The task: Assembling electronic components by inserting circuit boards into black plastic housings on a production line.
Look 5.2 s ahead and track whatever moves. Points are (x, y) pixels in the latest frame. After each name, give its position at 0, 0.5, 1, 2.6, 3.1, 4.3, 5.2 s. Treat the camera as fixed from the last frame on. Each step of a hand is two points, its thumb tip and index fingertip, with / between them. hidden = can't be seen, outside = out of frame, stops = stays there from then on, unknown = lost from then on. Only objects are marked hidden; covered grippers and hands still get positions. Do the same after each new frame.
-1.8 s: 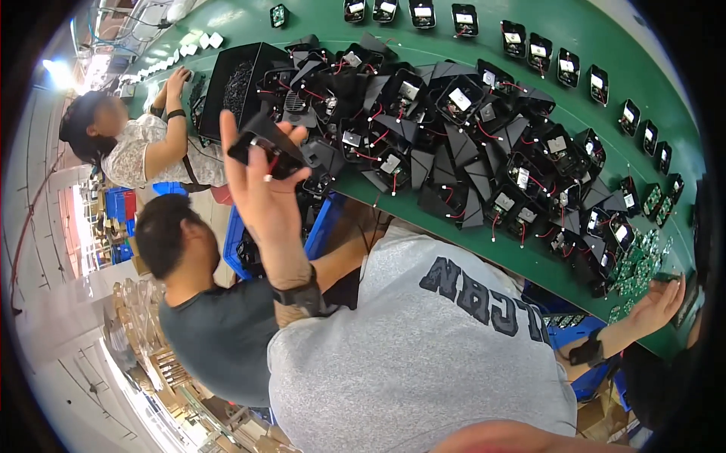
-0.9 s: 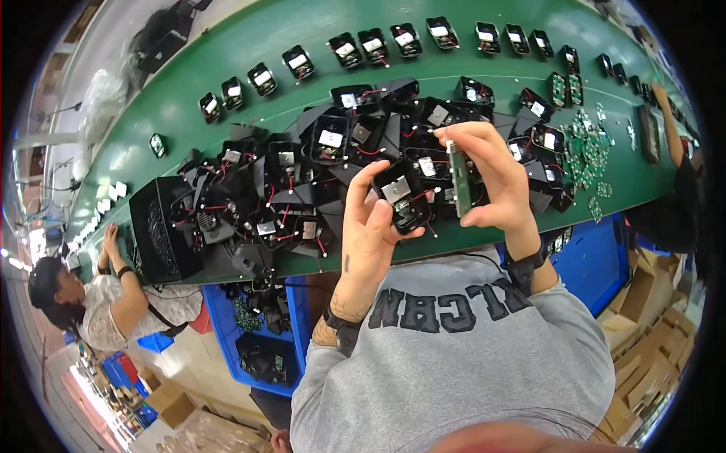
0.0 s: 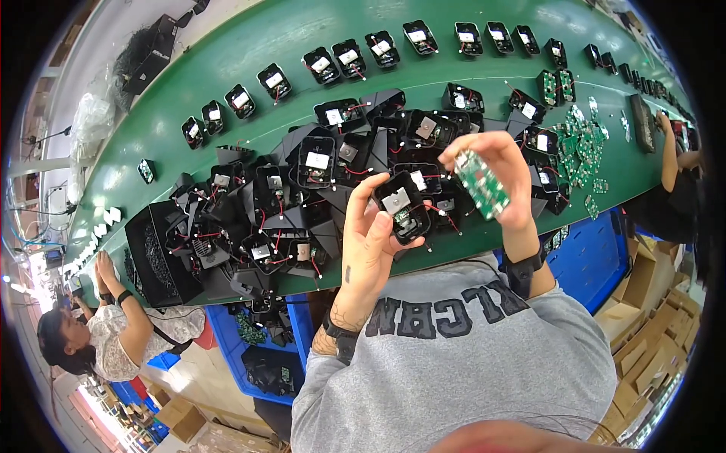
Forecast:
black plastic housing: (402, 207) (373, 191) (396, 196) (405, 194) (389, 189) (407, 188) (407, 201)
green circuit board: (481, 185) (442, 165) (424, 169) (409, 193) (429, 185) (406, 187) (415, 200)
left hand: (385, 211)/(382, 173) (404, 212)/(364, 171) (418, 216)/(391, 188) (411, 218)/(387, 165) (412, 213)/(372, 164) (413, 207)/(394, 161) (392, 200)/(395, 156)
right hand: (494, 220)/(467, 139) (481, 163)/(446, 159) (460, 164)/(418, 165) (431, 206)/(430, 179) (431, 214)/(437, 179) (431, 207)/(432, 180) (427, 226)/(428, 217)

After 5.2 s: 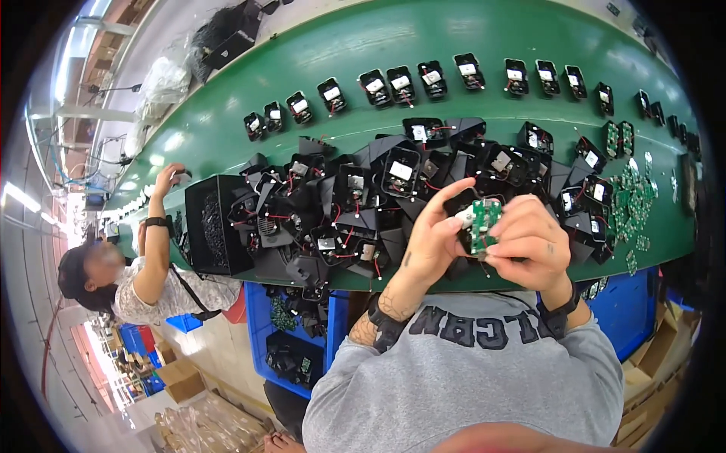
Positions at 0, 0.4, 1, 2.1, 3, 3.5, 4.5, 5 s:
black plastic housing: (474, 224) (474, 224) (486, 231) (524, 252) (446, 233) (480, 201) (491, 181) (489, 188)
green circuit board: (484, 224) (478, 222) (487, 230) (525, 251) (457, 237) (491, 208) (505, 187) (503, 189)
left hand: (463, 220)/(471, 180) (457, 221)/(469, 181) (480, 239)/(477, 187) (502, 238)/(497, 178) (452, 239)/(430, 203) (483, 219)/(465, 179) (496, 205)/(478, 168) (488, 212)/(473, 177)
right hand: (489, 250)/(494, 242) (484, 266)/(487, 229) (485, 231)/(478, 188) (527, 245)/(532, 247) (474, 240)/(480, 240) (499, 222)/(500, 222) (510, 203)/(513, 204) (503, 202)/(516, 194)

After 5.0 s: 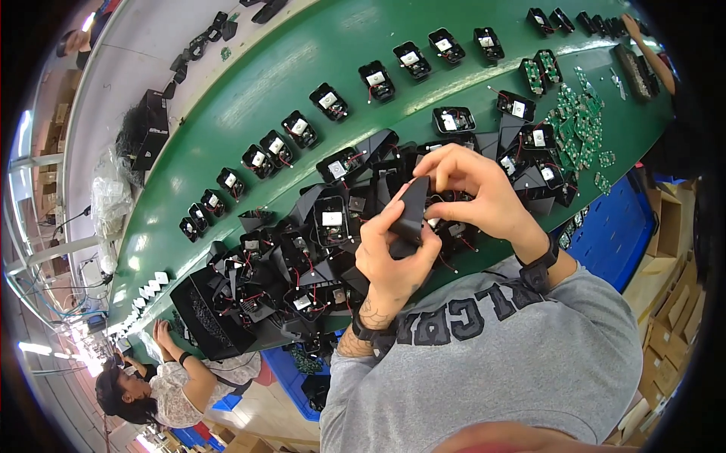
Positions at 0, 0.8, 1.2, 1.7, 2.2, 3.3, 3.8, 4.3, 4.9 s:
black plastic housing: (411, 210) (427, 216) (430, 206) (459, 232) (522, 22) (501, 30) stops
green circuit board: (429, 203) (429, 214) (435, 208) (505, 66) (522, 20) (501, 29) stops
bunch of black plastic housings: (278, 148) (278, 148) (278, 148) (278, 148) (278, 148) (296, 130) (307, 127) stops
left hand: (426, 222)/(395, 201) (423, 215)/(405, 187) (423, 206)/(397, 183) (435, 237)/(409, 164) (190, 179)/(174, 176) (247, 155)/(232, 153) (283, 131)/(256, 125) (308, 147)/(263, 136) (328, 151)/(275, 121)
right hand: (434, 210)/(445, 197) (452, 208)/(457, 203) (442, 211)/(441, 202) (460, 243)/(419, 221) (510, 22)/(497, 4) (353, 80)/(380, 51) (321, 94)/(347, 67) (322, 110)/(342, 69) (305, 106)/(313, 67)

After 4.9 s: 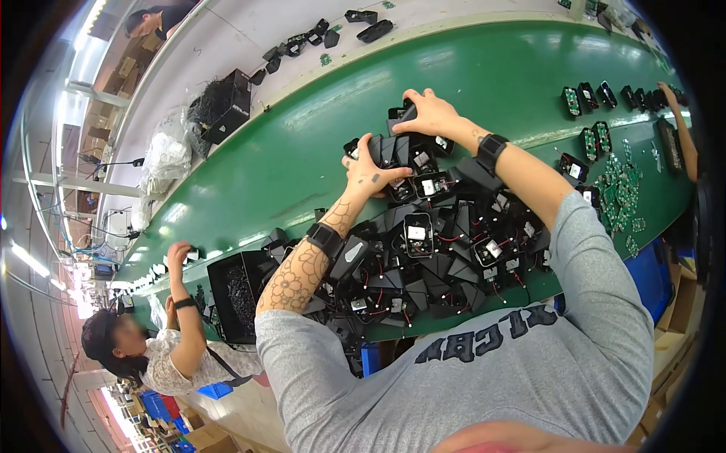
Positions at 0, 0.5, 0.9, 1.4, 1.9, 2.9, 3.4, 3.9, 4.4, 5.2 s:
bunch of black plastic housings: (397, 147) (422, 148) (431, 146) (442, 141) (478, 203) (500, 240) stops
left hand: (410, 175)/(365, 136) (411, 154)/(391, 138) (412, 141)/(404, 130) (437, 149)/(419, 119) (462, 249)/(482, 190) (464, 168)/(460, 142) (477, 252)/(494, 197) (472, 290)/(490, 231) (464, 323)/(498, 296) (425, 310)/(433, 298)
right hand: (397, 130)/(408, 97) (425, 117)/(433, 115) (433, 126)/(439, 117) (442, 132)/(437, 110) (498, 224)/(497, 175) (483, 146)/(478, 128) (533, 226)/(525, 211) (552, 228)/(544, 217) (553, 299)/(550, 262) (527, 310)/(525, 285)

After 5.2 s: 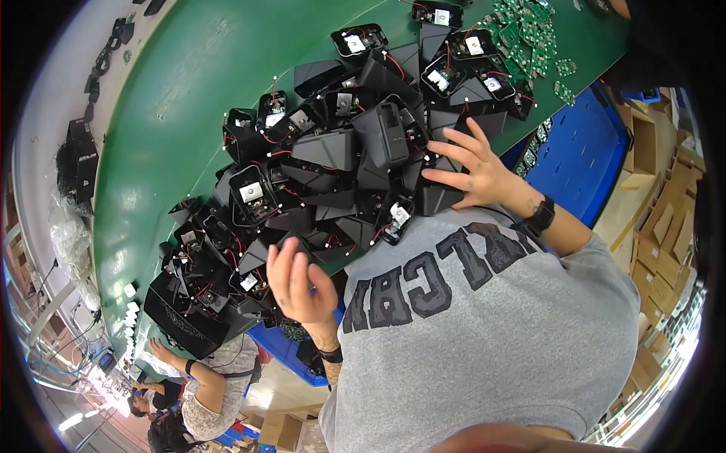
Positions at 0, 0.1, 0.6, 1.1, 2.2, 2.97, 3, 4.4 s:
black plastic housing: hidden hidden hidden hidden (333, 74) (284, 185) (286, 179) (305, 149)
left hand: (307, 265)/(302, 253) (317, 259)/(319, 246) (338, 253)/(351, 236) (327, 244)/(337, 224) (302, 178)/(288, 123) (246, 186)/(272, 145) (244, 183)/(272, 141) (329, 164)/(278, 118)
right hand: (449, 202)/(429, 177) (442, 194)/(427, 169) (456, 196)/(440, 178) (445, 190)/(429, 170) (394, 100)/(365, 85) (512, 20)/(509, 8) (514, 21)/(511, 8) (419, 110)/(407, 99)

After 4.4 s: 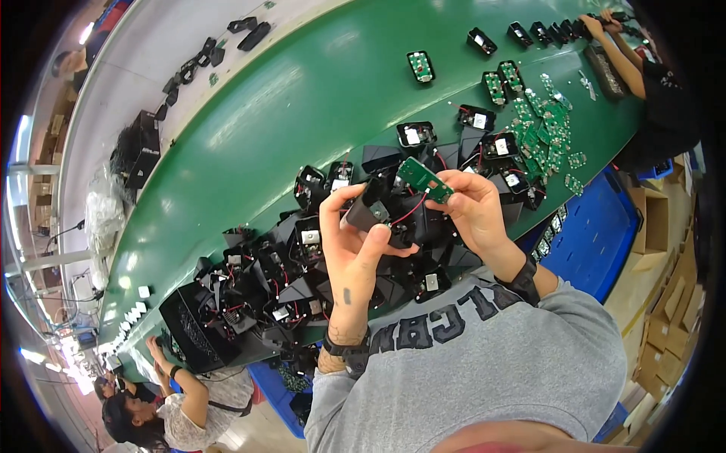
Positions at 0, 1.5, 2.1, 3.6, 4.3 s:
black plastic housing: (372, 211) (392, 203) (413, 218) (397, 220) (392, 220)
green circuit board: (425, 180) (397, 198) (413, 217) (396, 218) (402, 219)
left hand: (388, 224)/(356, 185) (390, 222)/(367, 183) (410, 226)/(390, 180) (403, 227)/(382, 191) (405, 230)/(380, 201)
right hand: (452, 198)/(445, 188) (422, 228)/(420, 212) (418, 215)/(399, 178) (418, 218)/(416, 215) (419, 225)/(422, 225)

